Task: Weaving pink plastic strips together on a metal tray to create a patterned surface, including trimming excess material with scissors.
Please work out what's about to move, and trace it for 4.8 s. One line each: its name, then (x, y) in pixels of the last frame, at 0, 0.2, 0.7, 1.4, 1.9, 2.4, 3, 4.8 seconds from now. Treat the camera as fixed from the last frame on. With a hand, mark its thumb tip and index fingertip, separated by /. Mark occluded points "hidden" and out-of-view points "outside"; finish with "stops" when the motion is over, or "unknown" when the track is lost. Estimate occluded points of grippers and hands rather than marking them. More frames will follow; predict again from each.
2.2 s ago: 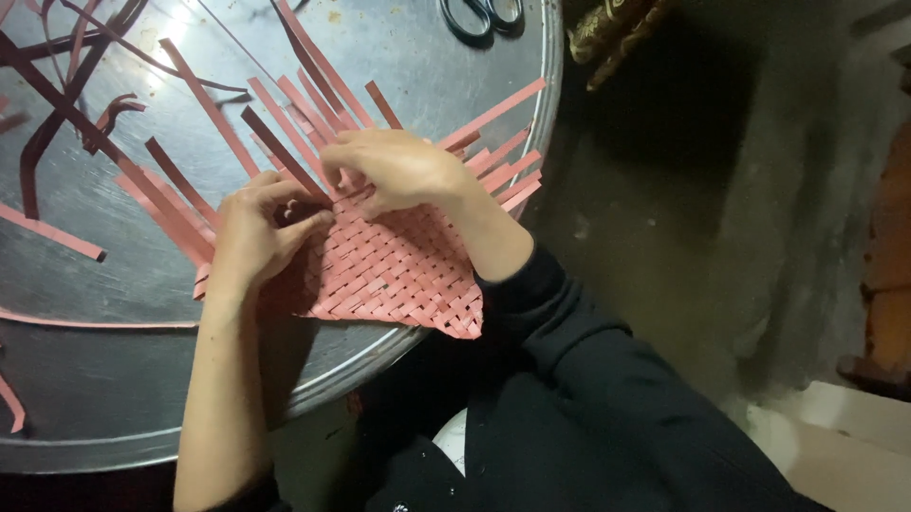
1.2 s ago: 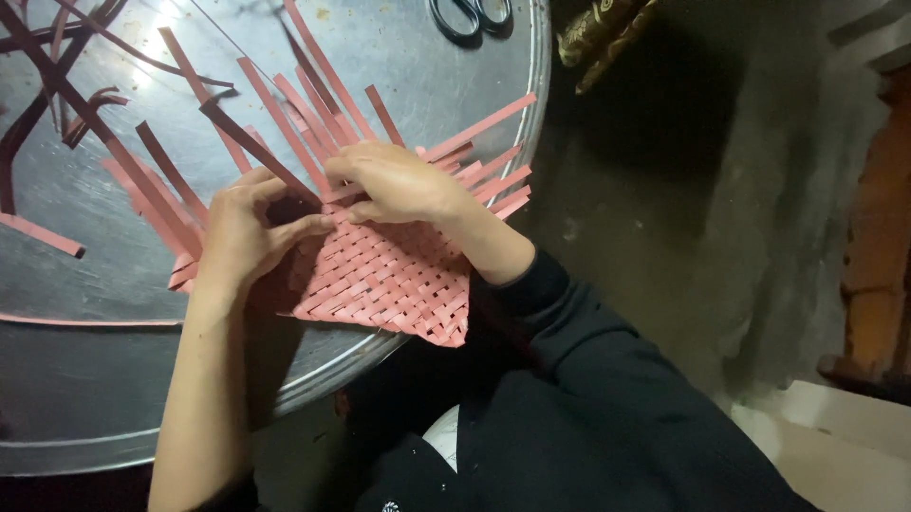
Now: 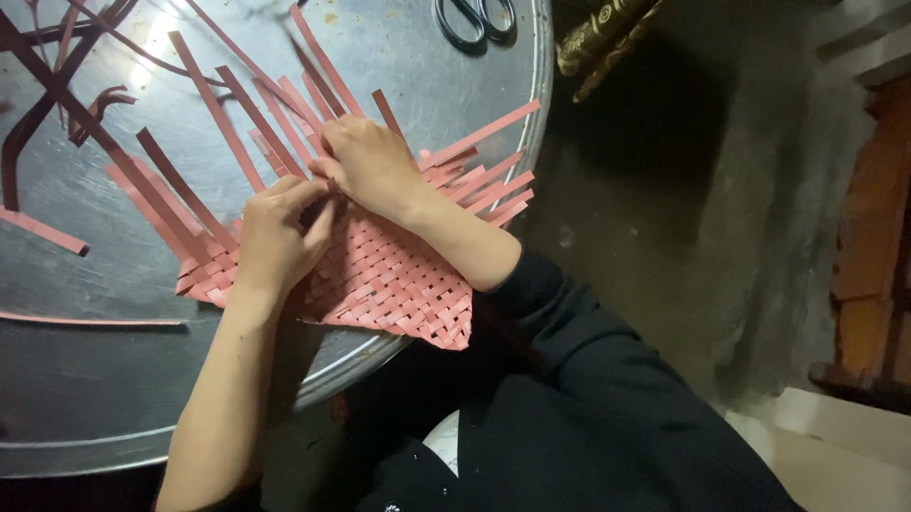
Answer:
left hand: (332, 200)/(332, 200) (329, 199)/(330, 203) (328, 201)/(330, 201) (328, 197)/(330, 198) (337, 197)/(339, 191) (353, 212)/(335, 195) (353, 205)/(336, 192) (348, 198)/(361, 191)
right hand: (317, 164)/(335, 155) (318, 157)/(331, 155) (318, 157)/(327, 146) (329, 161)/(331, 157) (350, 208)/(344, 200) (363, 213)/(358, 187) (365, 210)/(359, 174) unknown

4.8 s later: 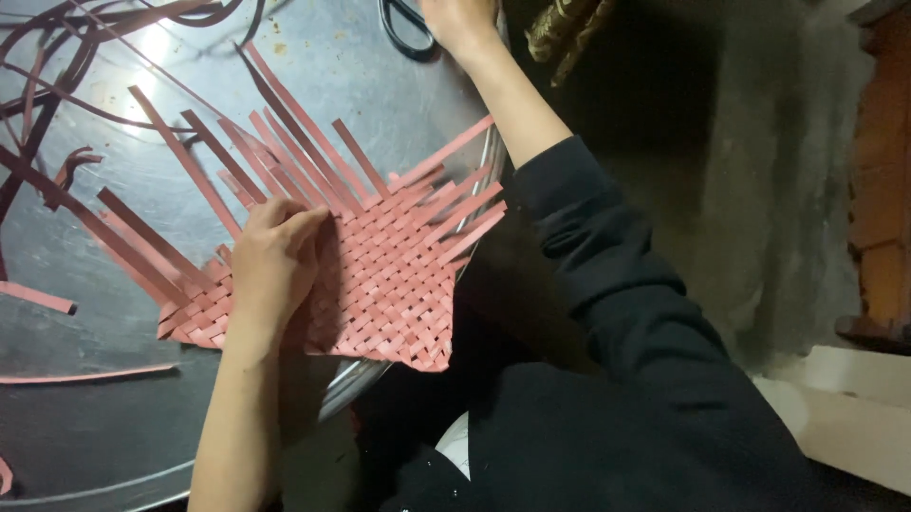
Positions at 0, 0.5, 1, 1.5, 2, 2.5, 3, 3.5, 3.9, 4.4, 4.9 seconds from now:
pink woven mat: (339, 279) (336, 288) (334, 273) (337, 271) (338, 277) (330, 274) (331, 276) (339, 277) (343, 273) (346, 257) (346, 260)
black-handled scissors: hidden hidden (508, 41) (548, 260) (427, 268) (431, 262) (432, 265) (432, 262) (432, 270) (440, 266) (438, 265)
left hand: (314, 229)/(326, 220) (303, 237)/(317, 215) (305, 223)/(319, 204) (319, 220)/(315, 205) (317, 210)/(314, 201) (277, 209)/(264, 186) (311, 213)/(268, 178) (320, 214)/(312, 207) (326, 207)/(302, 191) (327, 190)/(298, 174) (326, 194)/(296, 178)

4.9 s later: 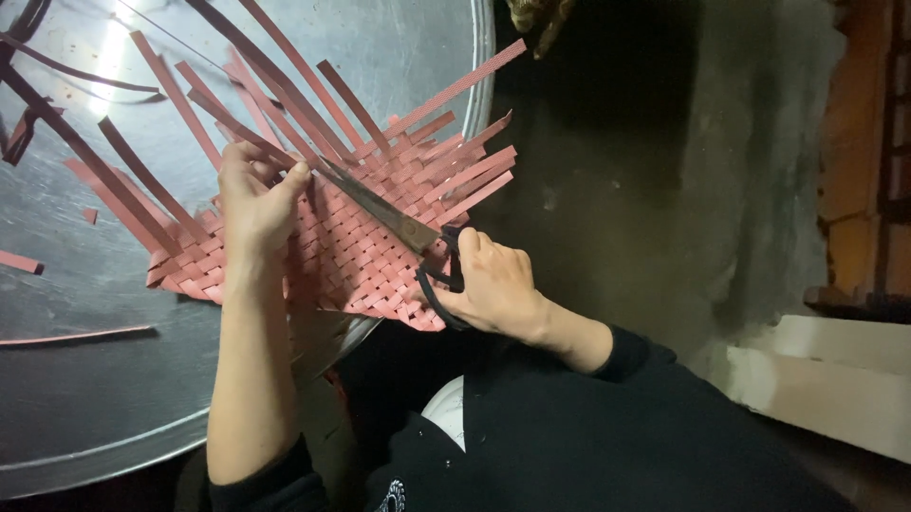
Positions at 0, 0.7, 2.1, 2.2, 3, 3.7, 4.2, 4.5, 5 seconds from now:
black-handled scissors: (423, 240) (416, 242) (403, 236) (403, 236) (406, 231) (438, 19) (418, 21) (425, 11) (425, 11)
left hand: (303, 169)/(271, 152) (310, 175)/(283, 160) (302, 181)/(277, 165) (300, 182)/(275, 166) (302, 180)/(278, 166) (325, 197)/(251, 142) (325, 200)/(290, 145) (321, 201)/(282, 152) (327, 203)/(293, 170)
right hand: (427, 293)/(467, 260) (414, 294)/(457, 259) (407, 289)/(448, 261) (403, 289)/(448, 261) (420, 272)/(449, 256) (438, 57)/(480, 42) (415, 47)/(440, 10) (327, 175)/(307, 148) (322, 197)/(311, 166)

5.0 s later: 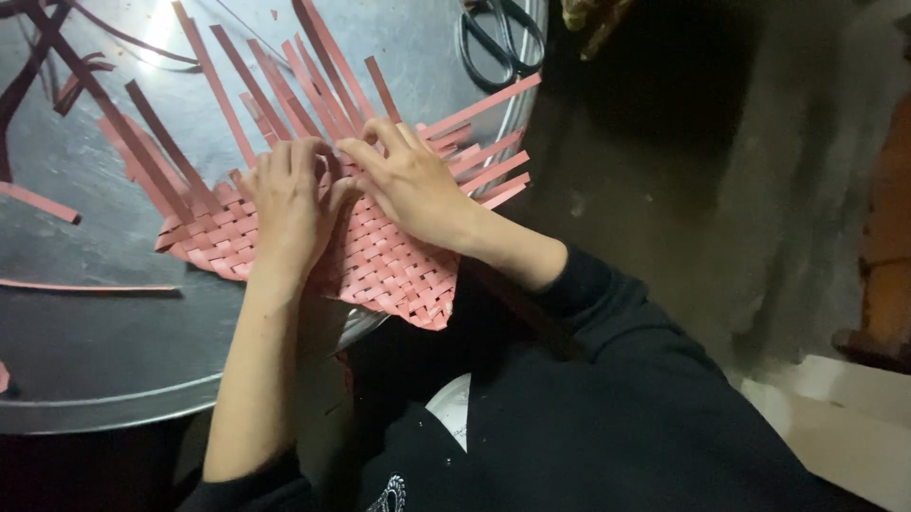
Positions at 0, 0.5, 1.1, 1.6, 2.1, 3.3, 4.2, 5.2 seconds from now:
pink woven mat: (356, 230) (344, 229) (346, 236) (346, 236) (346, 236) (346, 236) (338, 233) (336, 233)
loose pink plastic strip: hidden hidden hidden hidden hidden (341, 156) (379, 138) (391, 134)
left hand: (357, 189)/(327, 153) (332, 152)/(307, 147) (6, 132)/(9, 121) outside outside/(30, 176) (332, 174)/(324, 138) (303, 197)/(281, 166) (290, 186)/(301, 176)
right hand: (353, 184)/(346, 152) (380, 355)/(364, 384) outside (504, 356)/(456, 373) (384, 241)/(354, 198) (381, 141)/(360, 135) (345, 148)/(341, 153) (331, 169)/(338, 156)

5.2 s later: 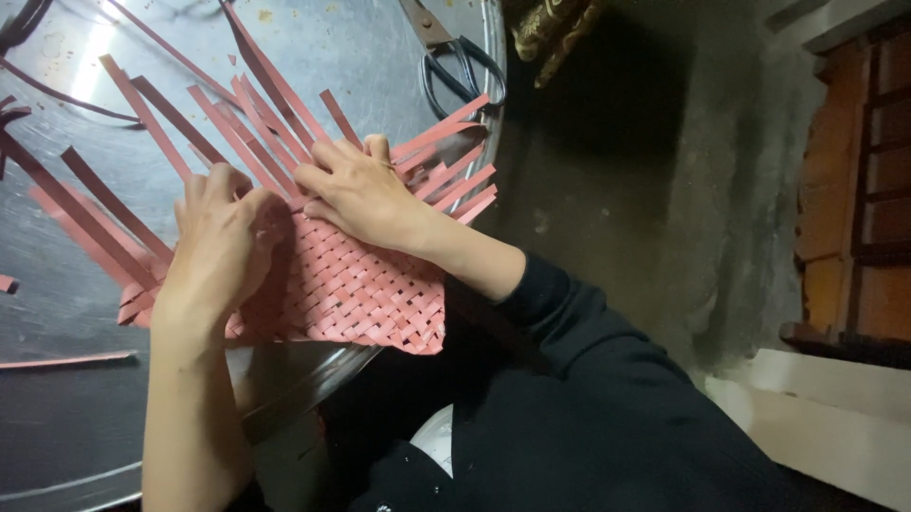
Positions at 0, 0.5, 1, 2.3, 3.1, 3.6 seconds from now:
loose pink plastic strip: (367, 168) (368, 167) (353, 171) (377, 149) (389, 160) (373, 109)
left hand: (265, 227)/(276, 215) (281, 226)/(298, 205) (288, 199)/(282, 213) (287, 213)/(297, 205) (308, 208)/(306, 193) (314, 195)/(302, 220)
right hand: (307, 207)/(314, 193) (312, 193)/(321, 201) (292, 169)/(288, 175) (336, 196)/(319, 179) (342, 188)/(335, 194) (313, 166)/(314, 176)

